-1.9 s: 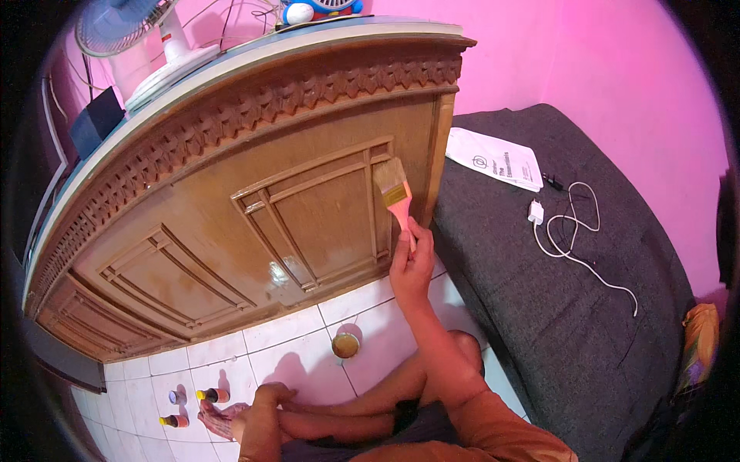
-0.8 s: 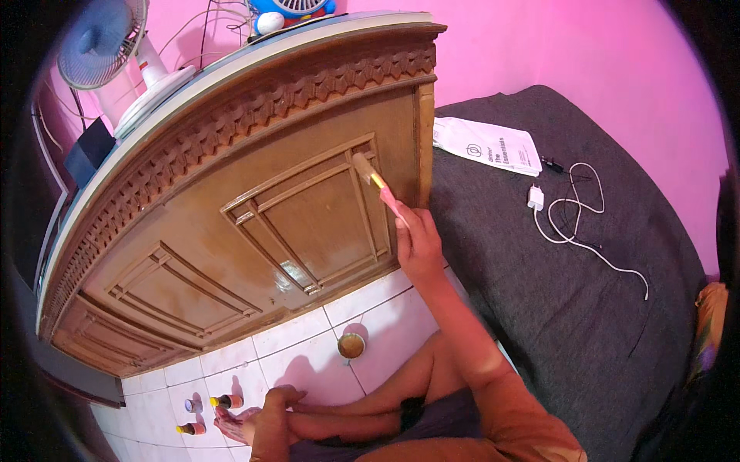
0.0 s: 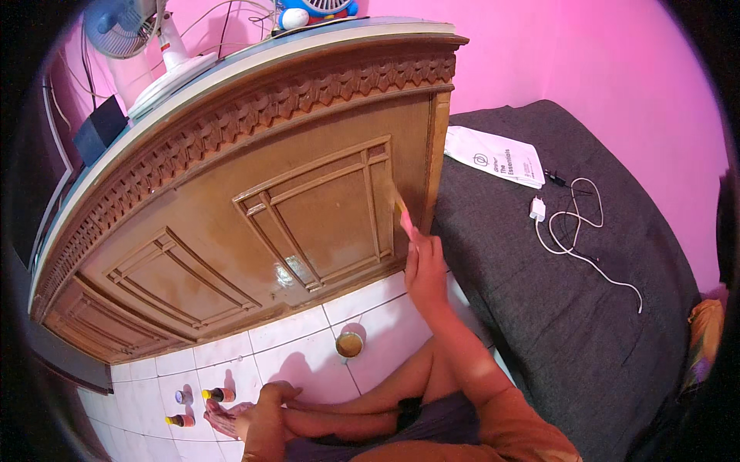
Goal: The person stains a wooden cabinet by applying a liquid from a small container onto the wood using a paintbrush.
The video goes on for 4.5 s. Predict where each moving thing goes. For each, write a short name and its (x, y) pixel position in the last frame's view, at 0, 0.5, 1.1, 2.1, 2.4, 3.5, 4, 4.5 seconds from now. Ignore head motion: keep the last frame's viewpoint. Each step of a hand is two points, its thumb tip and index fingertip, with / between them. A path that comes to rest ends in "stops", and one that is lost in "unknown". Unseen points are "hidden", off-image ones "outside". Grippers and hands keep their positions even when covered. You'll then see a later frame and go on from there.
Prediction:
pink-handled paintbrush: (404, 215) (398, 215) (408, 182) (394, 172) (387, 174) (393, 174) stops
right hand: (411, 245)/(413, 229) (412, 246)/(414, 232) (420, 218)/(425, 207) (406, 206)/(411, 193) (402, 208)/(408, 195) (408, 208)/(411, 195) stops

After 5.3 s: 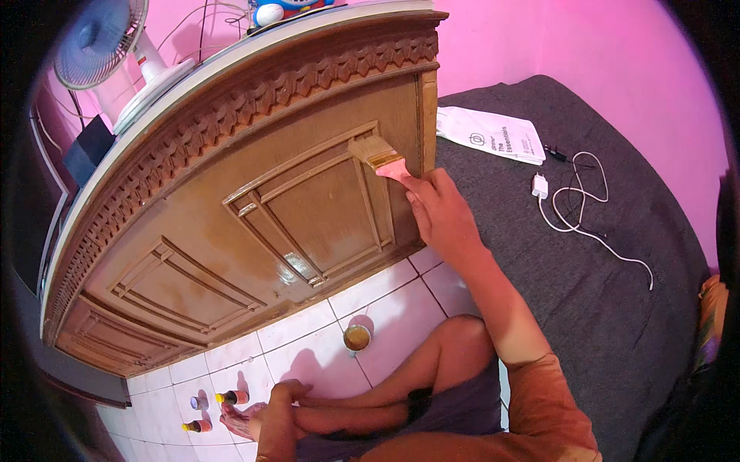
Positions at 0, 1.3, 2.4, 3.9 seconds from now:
pink-handled paintbrush: (387, 164) (354, 335) (361, 333) (407, 171)
right hand: (412, 197)/(406, 178) (368, 333)/(368, 328) (369, 327)/(377, 325) (419, 214)/(424, 194)

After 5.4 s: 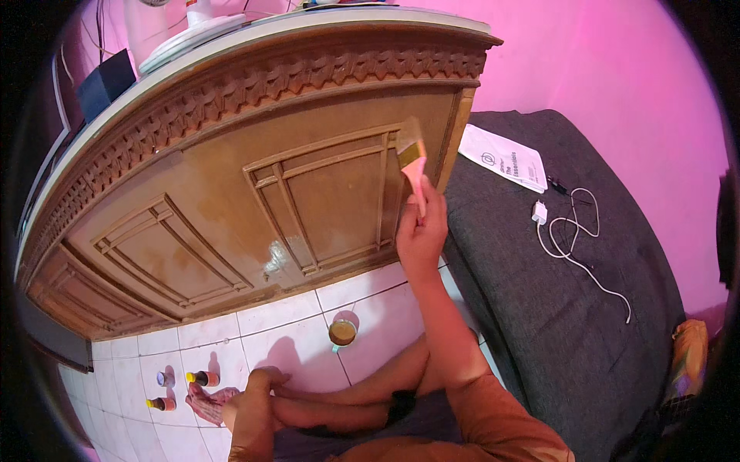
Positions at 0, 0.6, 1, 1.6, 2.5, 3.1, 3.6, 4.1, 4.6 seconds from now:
pink-handled paintbrush: (412, 159) (410, 162) (421, 160) (425, 162) (413, 165) (423, 168) (435, 155) (426, 168) (427, 164)
right hand: (416, 202)/(425, 182) (425, 202)/(431, 178) (428, 201)/(435, 176) (430, 199)/(437, 178) (424, 205)/(431, 183) (431, 204)/(436, 182) (442, 197)/(448, 175) (435, 205)/(441, 183) (433, 205)/(440, 181)

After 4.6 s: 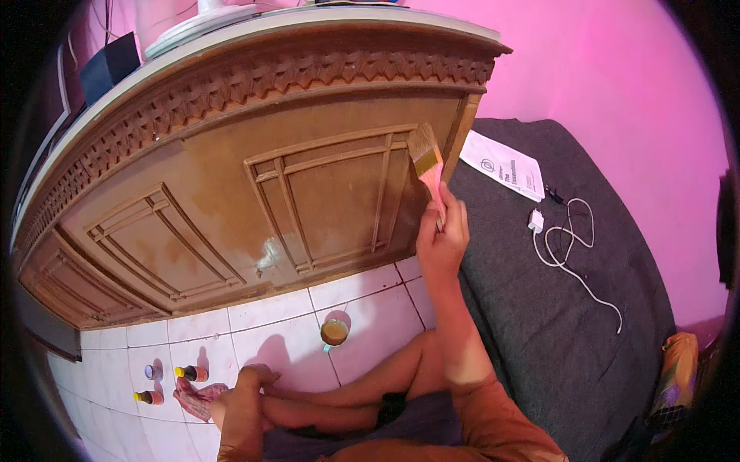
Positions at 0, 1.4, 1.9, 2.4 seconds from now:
pink-handled paintbrush: (428, 167) (409, 165) (437, 169) (417, 165)
right hand: (432, 208)/(439, 185) (409, 204)/(417, 190) (430, 204)/(438, 192) (421, 203)/(429, 188)

